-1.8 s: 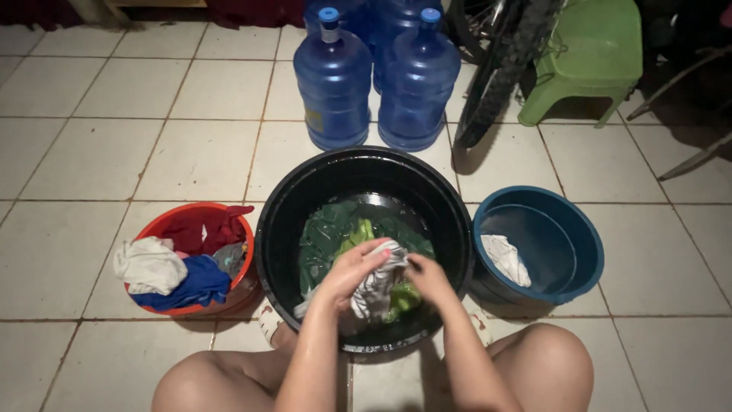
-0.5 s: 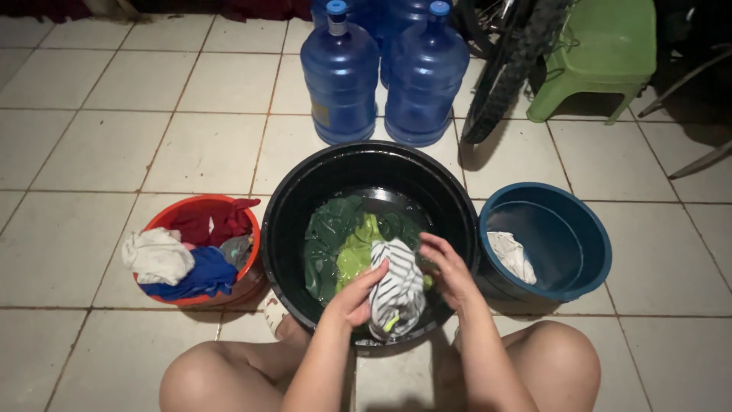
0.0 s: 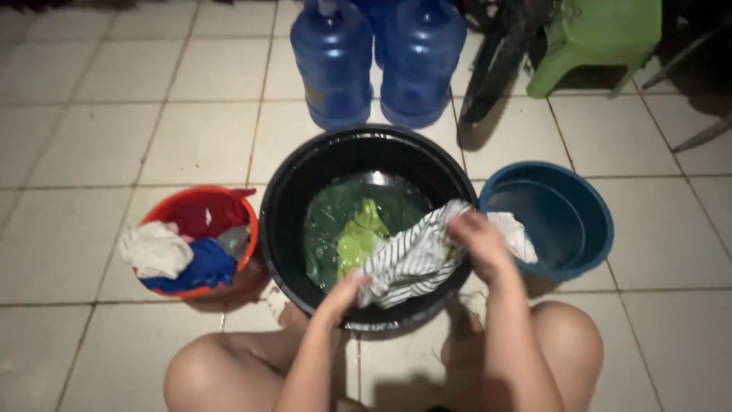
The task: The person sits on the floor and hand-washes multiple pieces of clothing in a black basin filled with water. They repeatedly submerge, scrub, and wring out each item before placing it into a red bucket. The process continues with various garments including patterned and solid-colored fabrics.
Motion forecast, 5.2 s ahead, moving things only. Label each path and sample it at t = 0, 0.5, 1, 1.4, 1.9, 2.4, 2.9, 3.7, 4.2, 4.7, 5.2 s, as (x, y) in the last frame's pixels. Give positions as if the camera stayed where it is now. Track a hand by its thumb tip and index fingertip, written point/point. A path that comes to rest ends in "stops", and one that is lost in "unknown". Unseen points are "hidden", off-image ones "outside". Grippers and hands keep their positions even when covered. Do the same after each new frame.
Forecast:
black-and-white striped garment: (414, 259) (373, 260) (381, 249) (397, 213) (387, 240) (403, 247) (377, 260) (410, 234) (316, 217) (220, 257) (220, 257)
left hand: (371, 281)/(372, 273) (380, 264)/(378, 238) (349, 241)/(340, 229) (326, 204)/(296, 205) (386, 273)/(381, 236) (373, 255)/(374, 245) (391, 277)/(370, 243) (408, 212)/(400, 216) (300, 197)/(301, 209) (274, 244)/(229, 229) (476, 216)/(482, 209)
right hand: (464, 220)/(462, 214) (404, 269)/(402, 264) (439, 226)/(438, 229) (461, 174)/(476, 180) (382, 262)/(387, 233) (393, 263)/(395, 254) (388, 252)/(385, 250) (422, 211)/(409, 217) (360, 195)/(353, 197) (386, 298)/(391, 294) (529, 209)/(528, 211)

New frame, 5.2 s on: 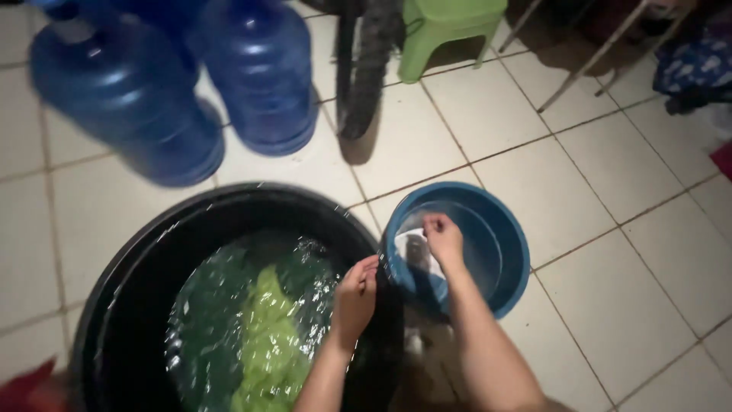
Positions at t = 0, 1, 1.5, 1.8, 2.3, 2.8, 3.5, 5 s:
pale cream garment: (419, 252) (366, 272) (291, 345) (290, 338) (269, 330) (264, 310) (278, 299) (307, 270)
left hand: (370, 270)/(374, 257) (337, 282)/(332, 270) (152, 408)/(177, 389) (202, 373)/(234, 357) (214, 335)/(170, 337) (251, 324)/(213, 309) (281, 305)/(284, 302) (301, 298)/(278, 278)
right hand: (422, 221)/(422, 220) (382, 263)/(367, 239) (392, 262)/(385, 261) (366, 296)/(364, 281) (312, 329)/(315, 308) (298, 287)/(291, 271) (282, 280)/(278, 289) (302, 268)/(298, 256)

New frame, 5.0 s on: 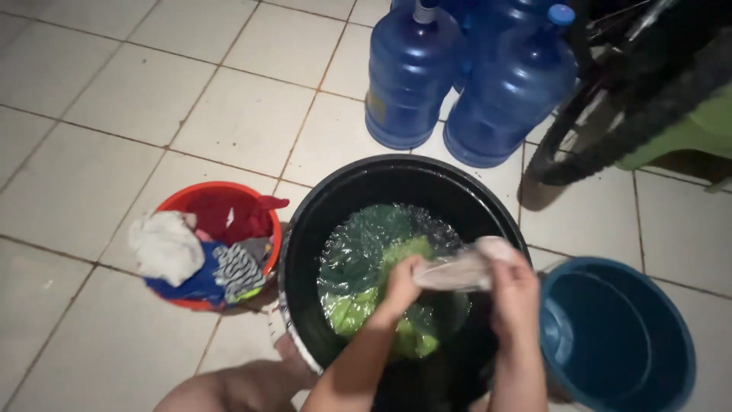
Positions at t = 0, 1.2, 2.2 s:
pale cream garment: (460, 269) (317, 241) (173, 301)
left hand: (437, 288)/(429, 260) (287, 230)/(302, 247) (374, 325)/(376, 308)
right hand: (482, 262)/(479, 251) (344, 244)/(348, 229) (395, 347)/(397, 340)

